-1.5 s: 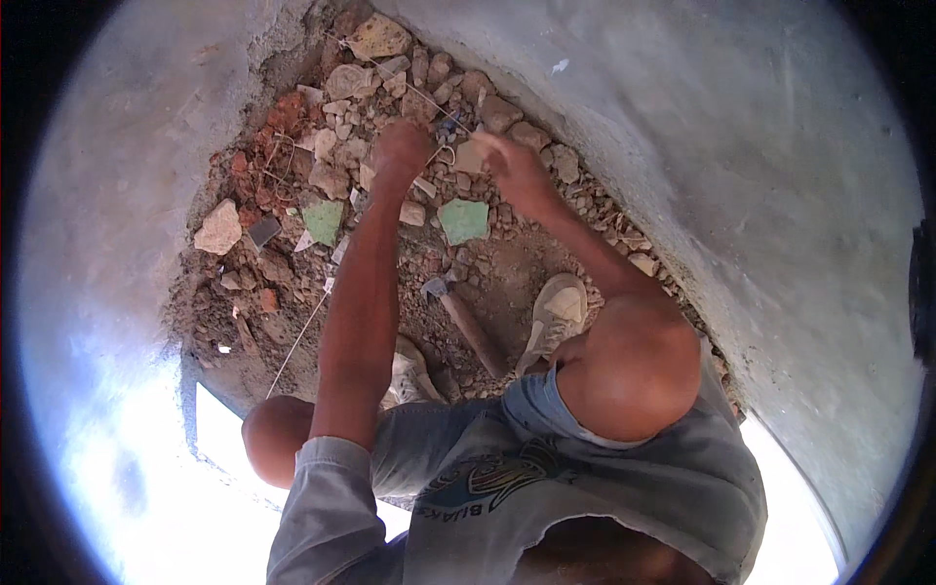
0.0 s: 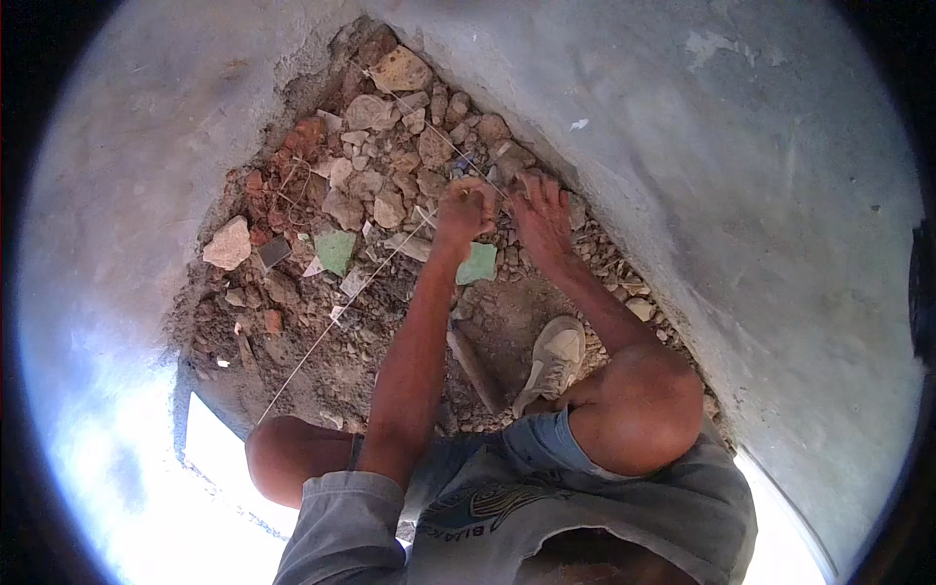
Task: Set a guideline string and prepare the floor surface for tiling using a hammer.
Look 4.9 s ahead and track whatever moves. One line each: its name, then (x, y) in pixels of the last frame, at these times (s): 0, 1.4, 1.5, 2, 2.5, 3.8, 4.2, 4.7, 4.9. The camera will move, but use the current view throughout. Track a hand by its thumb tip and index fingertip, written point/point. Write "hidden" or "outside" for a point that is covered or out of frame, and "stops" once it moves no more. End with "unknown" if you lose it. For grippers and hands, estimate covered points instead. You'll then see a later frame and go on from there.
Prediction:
white guideline string: (351, 300) (346, 306) (342, 306) (397, 243) (406, 239) (352, 300) (353, 298) (353, 285) (347, 290)
left hand: (478, 191)/(478, 185) (469, 183)/(472, 180) (472, 188)/(472, 182) (437, 156)/(441, 149) (458, 133)/(465, 126) (511, 240)/(503, 205) (527, 263)/(520, 234) (513, 247)/(517, 237) (495, 191)/(504, 190)
right hand: (515, 209)/(515, 193) (470, 229)/(463, 204) (466, 230)/(459, 203) (542, 201)/(537, 176) (510, 174)/(487, 148) (503, 188)/(504, 181) (506, 186)/(505, 190) (520, 186)/(514, 195) (519, 184)/(523, 195)

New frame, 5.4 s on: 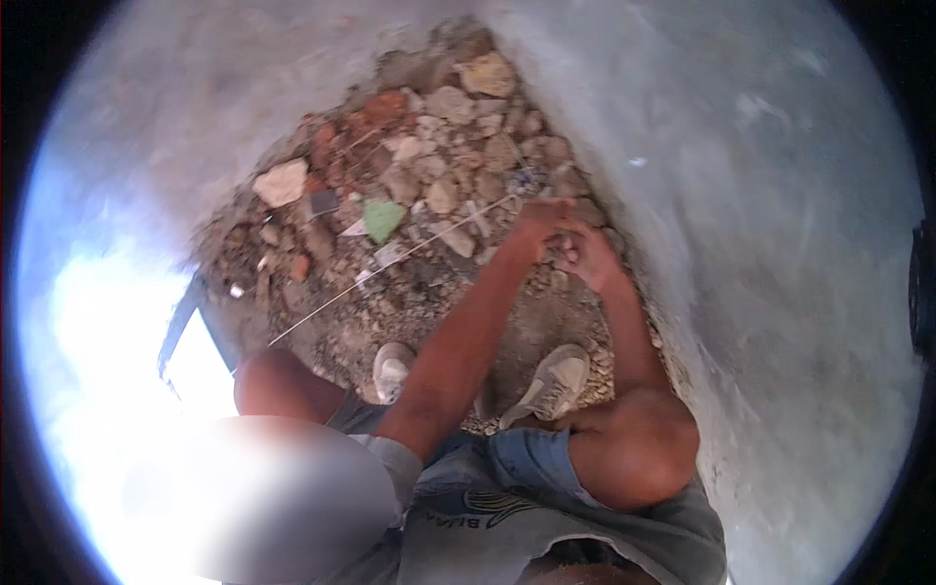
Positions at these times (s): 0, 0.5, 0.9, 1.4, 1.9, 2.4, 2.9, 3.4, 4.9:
green tile fragment: (383, 219) (383, 219) (383, 219) (383, 219) (383, 219) (383, 219) (392, 201) (393, 165) (393, 165)
left hand: (565, 202)/(568, 207) (580, 205)/(568, 206) (582, 214)/(575, 205) (578, 202)/(570, 213) (582, 192)/(584, 196) (550, 244)/(550, 248) (426, 202)/(412, 195) (431, 197)/(423, 180) (317, 196)/(297, 168)
right hand: (574, 218)/(561, 223) (587, 230)/(594, 210) (587, 217)/(590, 208) (623, 272)/(617, 269) (632, 443)/(637, 440) (645, 392)/(650, 384) (606, 295)/(603, 279) (609, 299)/(607, 284) (565, 314)/(564, 300)

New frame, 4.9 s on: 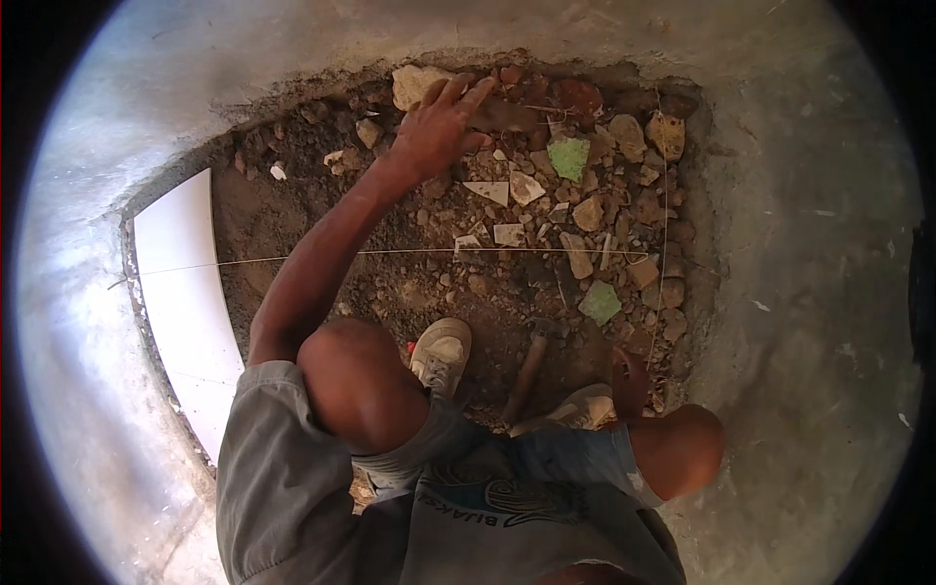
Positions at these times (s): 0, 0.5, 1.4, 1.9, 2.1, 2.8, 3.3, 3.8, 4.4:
wooden-handled hammer: (531, 367) (531, 367) (531, 367) (531, 367) (537, 352) (532, 175) (603, 166) (573, 197) (460, 172)
flat beige rubble slab: (420, 85) (425, 90) (526, 147) stops
left hand: (473, 132)/(470, 90) (401, 93)/(385, 81) (530, 335)/(536, 297) (519, 483)/(571, 447) (500, 502)/(555, 474) (486, 507)/(537, 477) (492, 496)/(548, 462) (490, 489)/(538, 451) (486, 477)/(529, 435)
right hand: (616, 359)/(618, 346) (562, 380)/(565, 359) (621, 385)/(620, 380) (509, 357)/(534, 344) (525, 359)/(556, 354) (541, 174)/(558, 171) (589, 190)/(605, 179) (576, 211)/(601, 207) (482, 189)/(505, 155)

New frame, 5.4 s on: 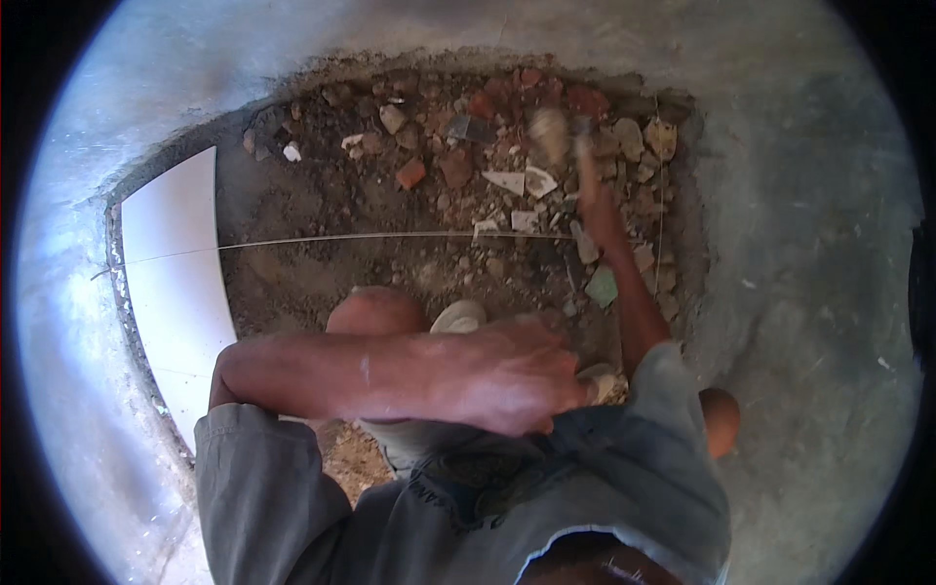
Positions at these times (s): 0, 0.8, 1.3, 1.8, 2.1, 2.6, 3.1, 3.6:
wooden-handled hammer: (586, 170) (607, 153) (571, 149) (394, 126) (386, 101) (235, 112) (277, 104) (309, 134)
left hand: (532, 441)/(580, 398) (541, 440)/(587, 398) (538, 444)/(579, 405) (590, 425)/(590, 384) (590, 406)/(591, 367) (589, 406)/(603, 363) (576, 320)/(568, 276) (392, 103)/(386, 102)
right hand: (589, 179)/(612, 167) (587, 184)/(602, 181) (557, 174)/(583, 160) (419, 163)/(441, 134) (422, 151)/(447, 109) (335, 140)/(326, 94) (368, 138)/(367, 99) (380, 156)/(394, 118)

